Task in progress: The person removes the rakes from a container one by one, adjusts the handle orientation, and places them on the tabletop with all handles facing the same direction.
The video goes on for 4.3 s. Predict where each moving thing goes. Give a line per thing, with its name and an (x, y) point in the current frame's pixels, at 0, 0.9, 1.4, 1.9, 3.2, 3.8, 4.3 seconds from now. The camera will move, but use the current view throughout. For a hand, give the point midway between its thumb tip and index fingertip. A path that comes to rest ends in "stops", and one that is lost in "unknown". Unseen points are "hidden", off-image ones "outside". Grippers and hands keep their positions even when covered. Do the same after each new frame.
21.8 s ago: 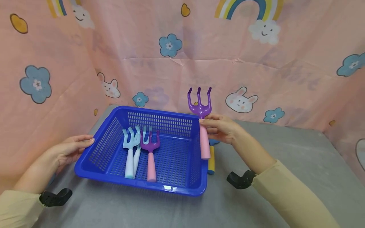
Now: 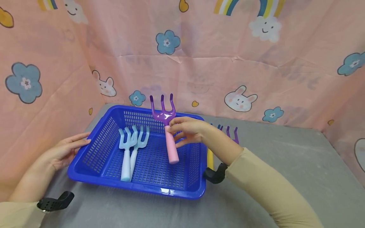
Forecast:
purple toy rake with pink handle: (168, 129) (185, 126) (192, 126) (205, 127) (239, 128) (254, 134) (257, 139)
right hand: (173, 129) (190, 126) (197, 126) (209, 127) (243, 127) (257, 133) (262, 137)

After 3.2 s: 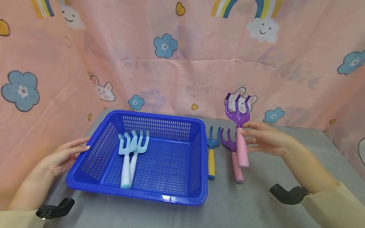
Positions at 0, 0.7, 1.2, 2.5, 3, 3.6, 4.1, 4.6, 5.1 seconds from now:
purple toy rake with pink handle: (240, 130) (254, 136) (258, 141) (255, 155) (256, 157) (255, 158) (255, 156) stops
right hand: (244, 129) (258, 135) (263, 139) (259, 155) stops

